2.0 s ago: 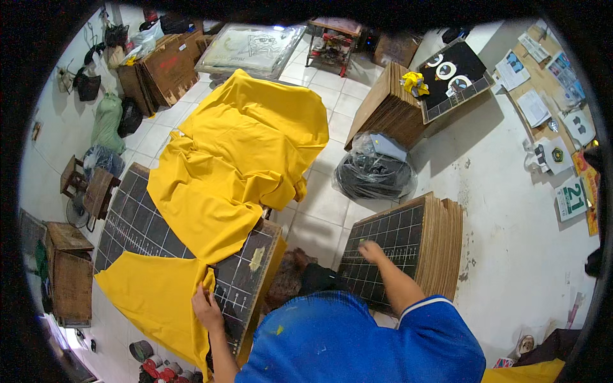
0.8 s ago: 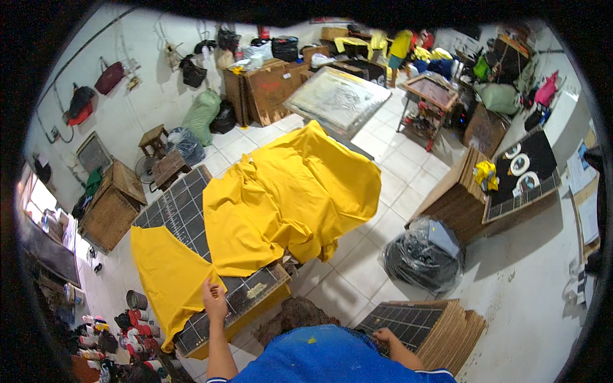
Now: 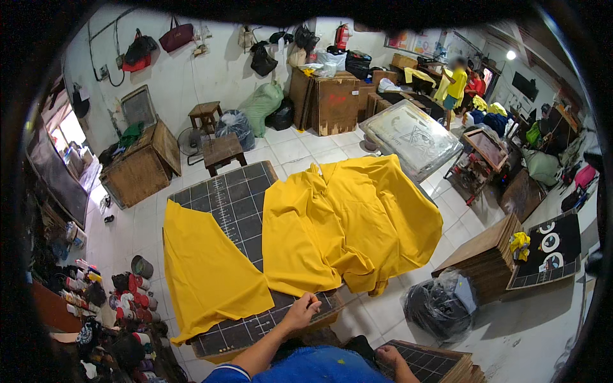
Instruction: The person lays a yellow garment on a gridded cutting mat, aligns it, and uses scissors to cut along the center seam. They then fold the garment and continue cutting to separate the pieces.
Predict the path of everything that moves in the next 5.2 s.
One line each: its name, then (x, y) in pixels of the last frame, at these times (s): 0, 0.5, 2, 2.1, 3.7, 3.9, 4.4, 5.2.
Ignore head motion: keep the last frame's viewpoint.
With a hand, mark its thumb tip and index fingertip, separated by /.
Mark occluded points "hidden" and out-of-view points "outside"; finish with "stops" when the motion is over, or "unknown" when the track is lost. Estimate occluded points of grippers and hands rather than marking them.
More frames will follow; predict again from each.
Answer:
wrinkled yellow fabric panel: (298, 237) (294, 238) (270, 238) (269, 240) (293, 241) stops
pile of yellow fabric: (381, 220) (381, 220) (381, 220) (381, 220) (374, 205) (375, 203) (378, 203) (374, 214)
left hand: (319, 303)/(315, 303) (342, 287)/(331, 289) (250, 248)/(238, 246) (249, 251)/(237, 249) (276, 261)/(270, 258) (276, 261)/(270, 258) (275, 261)/(269, 258) (279, 258)/(275, 257)
right hand: (376, 351)/(377, 350) (398, 325)/(396, 326) (455, 251)/(453, 254) (449, 248)/(446, 250) (358, 212)/(354, 205) (362, 207)/(358, 201) (366, 206)/(363, 200) (319, 215)/(321, 218)

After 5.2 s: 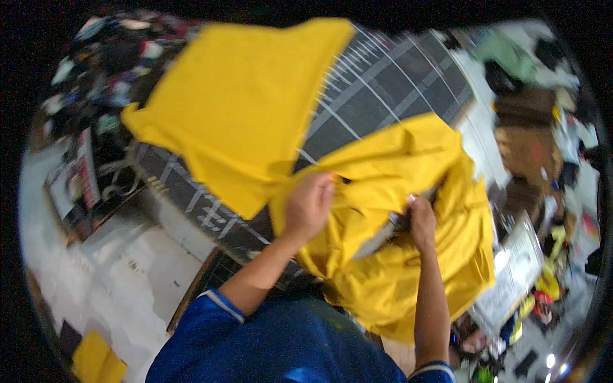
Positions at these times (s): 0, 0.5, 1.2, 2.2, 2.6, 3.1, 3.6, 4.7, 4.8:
wrinkled yellow fabric panel: (369, 182) (359, 198) (366, 204) stops
small thread snips scissors: hidden hidden hidden hidden hidden hidden (81, 154) (82, 110) (87, 114)
left hand: (330, 185)/(330, 176) (408, 258)/(420, 250) (398, 292)/(414, 282) (209, 247)/(210, 233) (106, 192)/(105, 186) (76, 141)/(71, 137) (87, 146)/(87, 144) (84, 118)/(81, 115) (89, 118)/(86, 116)
right hand: (416, 202)/(413, 202) (456, 184)/(453, 183) (482, 228)/(483, 221) (297, 251)/(295, 242) (258, 202)/(257, 194) (215, 152)/(221, 147) (179, 159)/(188, 155) (181, 192)/(190, 185) (174, 189)/(182, 182)

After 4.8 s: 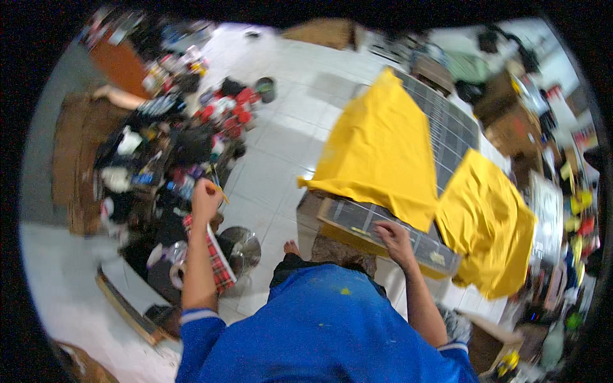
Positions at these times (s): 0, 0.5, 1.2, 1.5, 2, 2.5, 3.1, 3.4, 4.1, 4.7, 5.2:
small thread snips scissors: (216, 188) (414, 233) (457, 235) (458, 239) (431, 237) (427, 232) (430, 227) stops
left hand: (221, 193)/(214, 190) (407, 249)/(403, 240) (416, 226)/(419, 220) (426, 220)/(428, 210) (424, 220)/(425, 215) stops
right hand: (379, 230)/(377, 226) (413, 229)/(403, 232) (452, 235)/(455, 238) (453, 236)/(456, 241) (437, 234)/(424, 236) (434, 223)/(423, 226) stops

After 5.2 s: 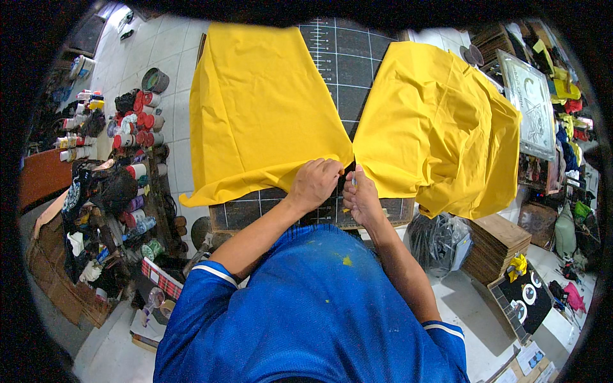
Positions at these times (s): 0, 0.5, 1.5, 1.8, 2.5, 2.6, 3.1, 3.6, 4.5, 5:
small thread snips scissors: (353, 177) (354, 174) (355, 172) (355, 172) (355, 169) (355, 169) (356, 165) stops
right hand: (359, 166)/(347, 177) (359, 162)/(348, 174) (360, 159)/(349, 171) (361, 160)/(351, 172) (360, 156)/(351, 169) (361, 157)/(351, 170) (361, 152)/(350, 165) stops

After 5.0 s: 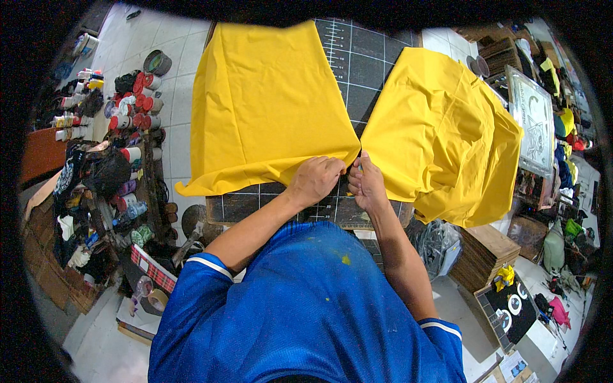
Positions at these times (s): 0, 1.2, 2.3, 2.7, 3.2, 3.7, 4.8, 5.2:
flat yellow fabric panel with tapered end: (268, 109) (269, 108) (264, 100) (264, 100) (264, 100) (264, 100) (265, 93) (263, 92)
wrinkled yellow fabric panel: (404, 124) (404, 124) (458, 128) (466, 140) stops
small thread snips scissors: (360, 164) (360, 162) hidden hidden (338, 230) (197, 287) hidden hidden
left hand: (338, 174)/(340, 169) (337, 175)/(340, 169) (307, 188)/(300, 181) (323, 224)/(317, 223) (335, 238)/(329, 231) (196, 288)/(198, 286) (222, 233)/(212, 226) (190, 182)/(190, 170)
right hand: (366, 151)/(355, 163) (366, 149)/(356, 161) (487, 191)/(486, 187) (487, 216)/(486, 216) (334, 221)/(325, 216) (260, 227)/(257, 219) (345, 181)/(346, 170) (330, 182)/(329, 178)

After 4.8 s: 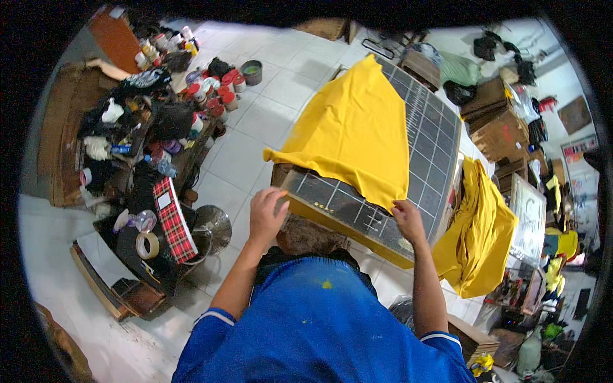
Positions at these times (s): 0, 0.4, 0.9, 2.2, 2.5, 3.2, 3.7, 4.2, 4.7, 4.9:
flat yellow fabric panel with tapered end: (352, 134) (353, 132) (387, 96) (428, 92) (456, 50) (403, 108) (396, 130) (393, 142) (388, 147) (386, 150)
left hand: (284, 206)/(281, 194) (281, 154)/(284, 146) (312, 73)/(324, 62) outside outside (360, 88)/(353, 96) (329, 118)/(319, 127) (316, 143)/(308, 151) (308, 155)/(300, 164) (306, 159)/(297, 169)
right hand: (394, 210)/(396, 204) (380, 211)/(380, 207) (484, 149)/(483, 144) (541, 122)/(537, 118) (577, 109)/(573, 99) (456, 151)/(454, 155) (440, 198)/(439, 207) (433, 222)/(433, 230) (431, 234)/(429, 244) (428, 237)/(427, 248)

